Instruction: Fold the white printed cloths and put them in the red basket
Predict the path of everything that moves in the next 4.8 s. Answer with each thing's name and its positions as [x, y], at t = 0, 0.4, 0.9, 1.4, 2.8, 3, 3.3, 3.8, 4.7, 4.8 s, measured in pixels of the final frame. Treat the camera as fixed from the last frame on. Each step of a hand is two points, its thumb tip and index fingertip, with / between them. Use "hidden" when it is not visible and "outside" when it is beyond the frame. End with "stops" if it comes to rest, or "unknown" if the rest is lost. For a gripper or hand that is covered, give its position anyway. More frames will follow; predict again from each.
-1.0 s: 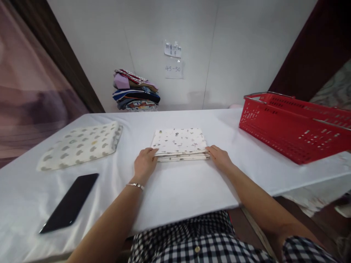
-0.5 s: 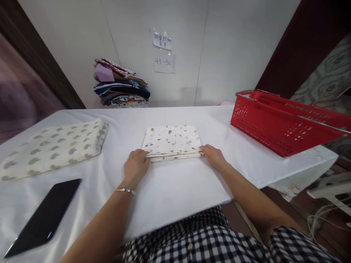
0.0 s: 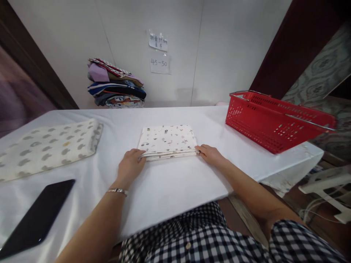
left hand: [143, 157]/[146, 152] [143, 156]/[145, 152] [143, 157]/[145, 152] [144, 157]/[145, 152] [140, 155]/[142, 155] [140, 155]/[142, 156] [140, 157]/[143, 156] [138, 157]/[142, 154] [160, 153]/[156, 142] [163, 154]/[160, 143]

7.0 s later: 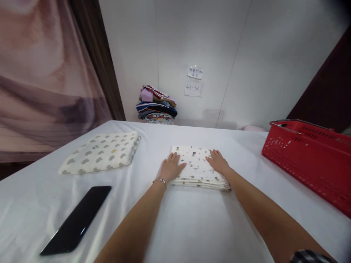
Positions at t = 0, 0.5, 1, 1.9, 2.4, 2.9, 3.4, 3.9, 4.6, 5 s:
left hand: [185, 163]/[180, 156] [176, 160]/[171, 157] [182, 170]/[172, 163] [189, 181]/[187, 172] [196, 191]/[193, 175] [198, 170]/[193, 162] [187, 160]/[182, 153] unknown
right hand: [207, 158]/[210, 152] [219, 169]/[223, 159] [227, 168]/[227, 158] [221, 185]/[218, 170] [211, 169]/[210, 159] [206, 166]/[207, 158] [207, 158]/[207, 151] [214, 155]/[216, 150] [227, 168]/[231, 165] [228, 168]/[230, 165]

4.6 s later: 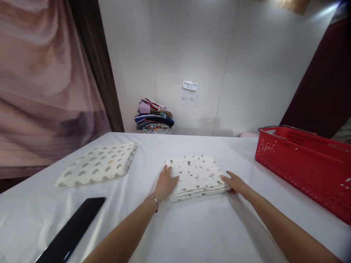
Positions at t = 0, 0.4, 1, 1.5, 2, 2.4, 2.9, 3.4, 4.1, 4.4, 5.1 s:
left hand: [177, 177]/[171, 168] [176, 185]/[166, 176] [168, 184]/[159, 177] [176, 185]/[171, 174] [184, 197]/[179, 182] [188, 189]/[181, 177] [185, 182]/[179, 171] [183, 181]/[179, 171] [173, 168]/[165, 162] [171, 169]/[163, 166] [181, 189]/[183, 187]
right hand: [221, 175]/[226, 172] [222, 175]/[224, 172] [222, 187]/[222, 176] [209, 184]/[206, 172] [198, 176]/[197, 167] unknown

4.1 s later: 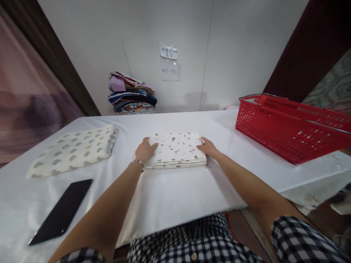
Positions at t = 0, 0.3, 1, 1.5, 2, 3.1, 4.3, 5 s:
left hand: [158, 145]/[149, 140] [156, 146]/[148, 144] [167, 161]/[168, 159] [165, 160]/[167, 161] [165, 161]/[166, 158] [170, 162]/[174, 162] [172, 165]/[174, 166] [187, 160]/[188, 161]
right hand: [198, 146]/[200, 139] [197, 146]/[199, 140] [188, 159]/[186, 159] [187, 160]/[185, 161] [188, 158]/[186, 162] [186, 158]/[185, 160] [186, 159]/[183, 157] [194, 159]/[187, 157]

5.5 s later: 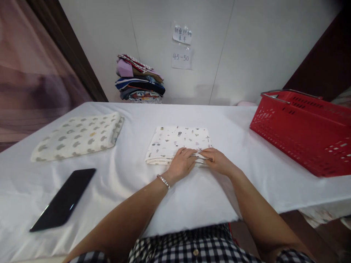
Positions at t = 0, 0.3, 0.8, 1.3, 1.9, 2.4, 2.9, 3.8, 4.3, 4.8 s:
left hand: [195, 161]/[198, 161] [195, 160]/[197, 161] [192, 160]/[195, 160] [164, 157]/[170, 157] [153, 162]/[160, 158] [175, 164]/[177, 152] [178, 167]/[175, 153] [166, 146]/[159, 138] [156, 144]/[149, 139] [156, 145]/[151, 141]
right hand: [208, 159]/[197, 158] [201, 164]/[195, 158] [200, 161]/[195, 160] [200, 162]/[197, 163] [195, 162]/[190, 162] [194, 163]/[190, 164] [178, 158]/[177, 149] [197, 145]/[200, 137] [204, 142]/[213, 136] [204, 144]/[205, 144]

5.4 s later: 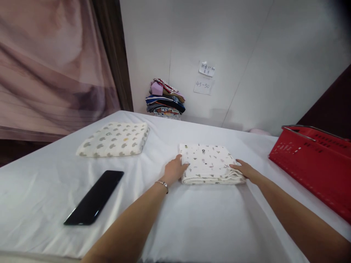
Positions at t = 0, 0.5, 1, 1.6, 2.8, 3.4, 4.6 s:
left hand: [187, 165]/[182, 157] [187, 165]/[181, 157] [187, 165]/[181, 157] [187, 165]/[182, 157] [189, 166]/[182, 159] [185, 167]/[180, 155] [201, 176]/[199, 175]
right hand: [230, 164]/[236, 159] [198, 148]/[199, 139] [184, 153]/[185, 146] [207, 160]/[206, 154] [233, 165]/[236, 163] [231, 171]/[233, 166] [224, 179]/[219, 177]

